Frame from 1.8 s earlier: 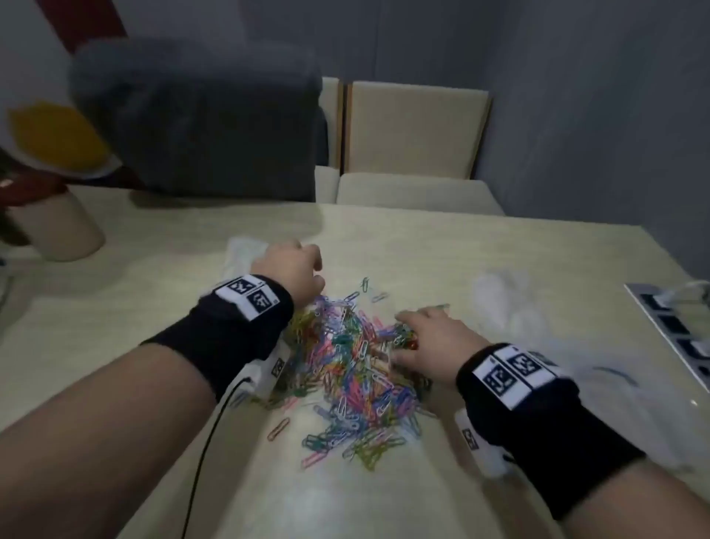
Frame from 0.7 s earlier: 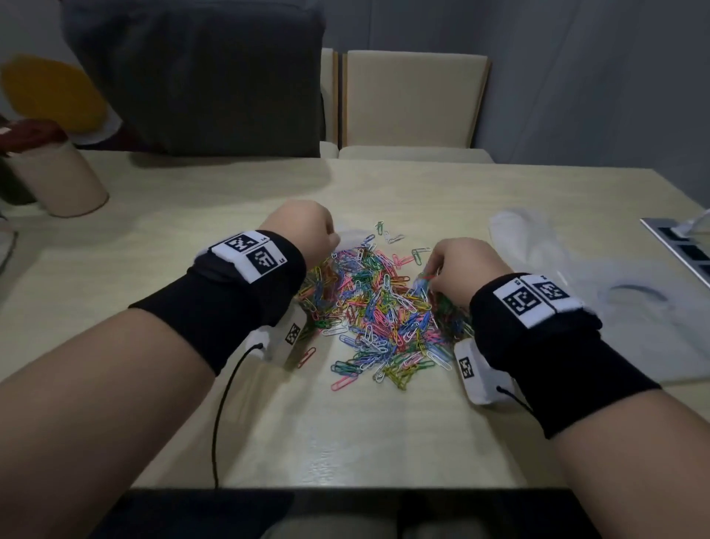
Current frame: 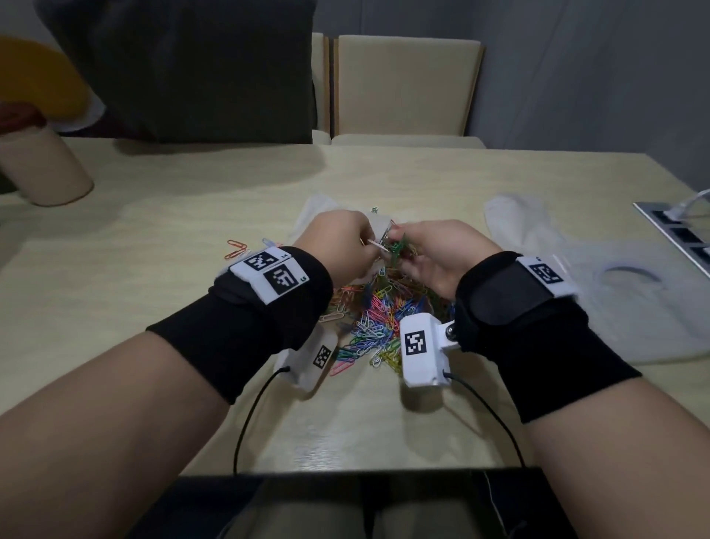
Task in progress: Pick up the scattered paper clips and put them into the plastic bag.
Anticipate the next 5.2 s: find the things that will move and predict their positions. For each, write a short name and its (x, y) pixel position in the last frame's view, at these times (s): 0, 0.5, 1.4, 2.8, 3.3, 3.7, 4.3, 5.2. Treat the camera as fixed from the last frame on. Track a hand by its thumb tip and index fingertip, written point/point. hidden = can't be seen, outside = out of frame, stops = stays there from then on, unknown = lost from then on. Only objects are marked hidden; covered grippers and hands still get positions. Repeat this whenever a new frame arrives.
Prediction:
small translucent plastic bag: (324, 211) (385, 226) (398, 249) (401, 232) (404, 245) (411, 246) (411, 249) (406, 242)
bunch of colored paper clips: hidden hidden (426, 267) (412, 252) (409, 250) hidden hidden hidden
bunch of colored paper clips: hidden hidden hidden hidden hidden hidden (416, 303) (418, 248)
left hand: (380, 242)/(372, 248) (388, 232)/(385, 244) (385, 241)/(381, 252) (397, 228)/(387, 231) (400, 230)/(392, 232) (404, 234)/(398, 236) (404, 233)/(396, 235) (403, 228)/(395, 230)
right hand: (386, 235)/(388, 231) (401, 254)/(396, 245) (418, 284)/(436, 247) (410, 238)/(414, 237) (424, 244)/(421, 225) (412, 251)/(426, 225) (409, 323)/(423, 287) (415, 240)/(415, 231)

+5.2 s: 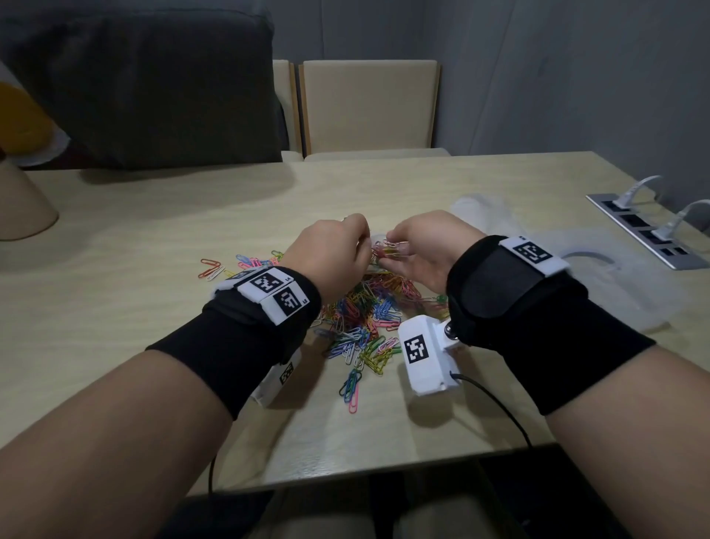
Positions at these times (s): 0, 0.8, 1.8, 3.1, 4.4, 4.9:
bunch of colored paper clips: hidden (384, 302) (400, 220) hidden hidden hidden
bunch of colored paper clips: hidden hidden hidden (432, 340) (401, 272) (386, 251)
right hand: (384, 243)/(382, 234) (365, 325)/(382, 267) (386, 234)/(392, 225) (416, 342)/(466, 323) (404, 278)/(409, 276) (390, 246)/(381, 238)

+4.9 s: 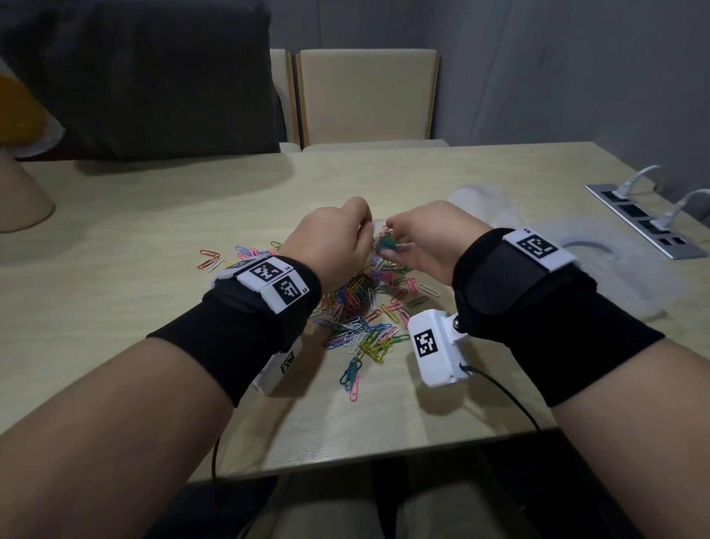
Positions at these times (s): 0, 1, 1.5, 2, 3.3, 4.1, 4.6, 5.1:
bunch of colored paper clips: hidden (382, 293) (403, 256) (379, 224) hidden hidden hidden hidden
bunch of colored paper clips: hidden hidden hidden hidden (385, 260) (403, 263) (381, 236) hidden
left hand: (372, 218)/(365, 220) (360, 206)/(352, 208) (361, 208)/(352, 209) (365, 208)/(359, 210) (357, 203)/(352, 207) (365, 210)/(359, 214) (361, 206)/(355, 208) (361, 207)/(353, 209)
right hand: (390, 235)/(381, 228) (394, 291)/(385, 279) (403, 266)/(393, 251) (378, 225)/(383, 215) (386, 254)/(392, 253) (398, 256)/(401, 259) (390, 219)/(383, 206) (401, 234)/(394, 239)

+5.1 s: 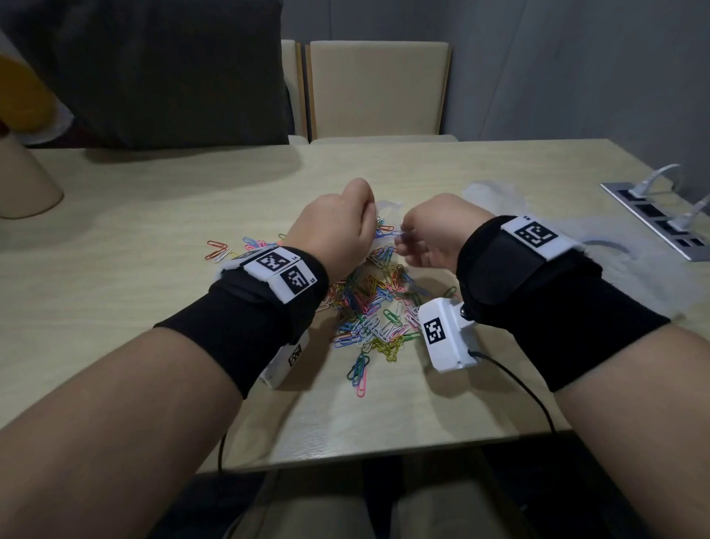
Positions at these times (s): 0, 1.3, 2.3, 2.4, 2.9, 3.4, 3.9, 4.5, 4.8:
bunch of colored paper clips: hidden (388, 286) (386, 230) (384, 231) hidden hidden hidden hidden hidden
bunch of colored paper clips: hidden hidden hidden hidden hidden (378, 253) (390, 277) (390, 207) (377, 223)
left hand: (372, 200)/(364, 202) (371, 201)/(365, 203) (371, 199)/(366, 202) (372, 200)/(366, 201) (368, 197)/(363, 199) (357, 188)/(352, 191) (360, 190)/(356, 193) stops
right hand: (412, 228)/(405, 234) (394, 286)/(393, 281) (382, 208)/(381, 216) (390, 217)/(400, 195) (422, 234)/(421, 236) (380, 264)/(392, 265) (397, 283)/(391, 268) (383, 205)/(389, 199) (384, 213)/(376, 208)

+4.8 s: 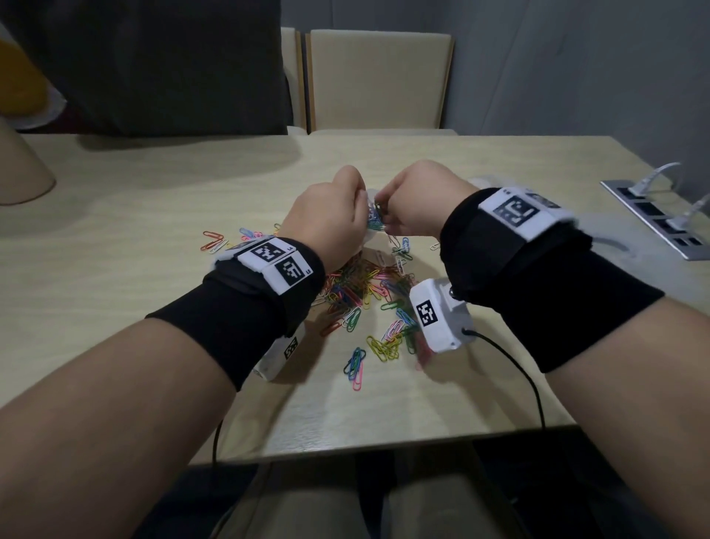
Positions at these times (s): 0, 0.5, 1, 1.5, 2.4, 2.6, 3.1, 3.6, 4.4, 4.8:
empty translucent plastic bag: (491, 184) (491, 184) (491, 184) (491, 184) (493, 195) (466, 205) (447, 205) (458, 171) stops
bunch of colored paper clips: hidden hidden hidden hidden hidden hidden hidden (404, 308) (382, 292) (386, 281)
right hand: (383, 206)/(375, 200) (384, 207)/(385, 227) (406, 201)/(398, 209) (409, 243)/(406, 241) (461, 236)/(456, 230) (452, 248)/(434, 243) (459, 244)/(439, 246) (436, 294)/(427, 289) (358, 317)/(391, 259) (393, 282)/(396, 274)

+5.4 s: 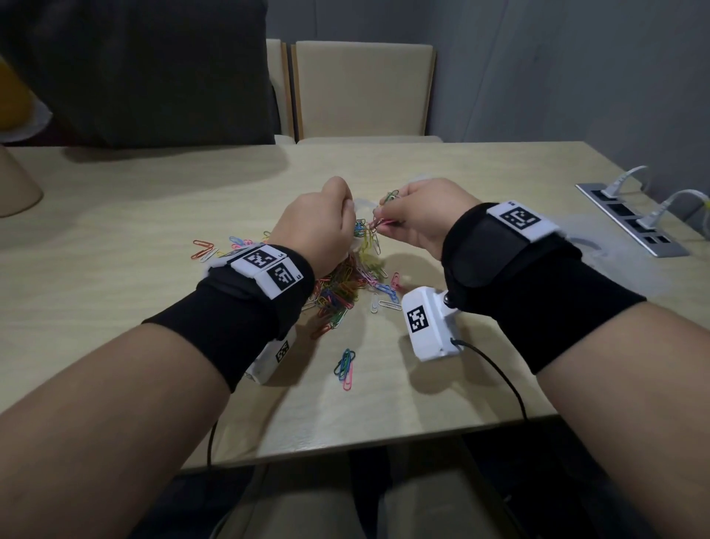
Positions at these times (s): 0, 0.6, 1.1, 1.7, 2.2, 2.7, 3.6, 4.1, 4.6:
small translucent plastic bag: (362, 226) (359, 221) (357, 222) (348, 212) (336, 226) (296, 179) (263, 214) (287, 216) (294, 215)
bunch of colored paper clips: (383, 213) (365, 226) (365, 235) (362, 225) (350, 201) hidden hidden hidden hidden
bunch of colored paper clips: hidden hidden hidden hidden hidden hidden (329, 263) (349, 253) (314, 186)
left hand: (349, 195)/(343, 199) (346, 194)/(341, 197) (342, 190)/(336, 196) (331, 175)/(331, 183) (331, 166)/(330, 176) (269, 96)/(270, 111) (243, 180)/(237, 183) (274, 198)/(269, 206) (280, 201)/(278, 207)
right hand: (378, 214)/(383, 206) (377, 208)/(366, 205) (370, 208)/(371, 238) (343, 258)/(357, 242) (356, 185)/(352, 178) (380, 223)/(391, 232) (324, 281)/(347, 257) (335, 268)/(359, 261) (309, 195)/(311, 189)

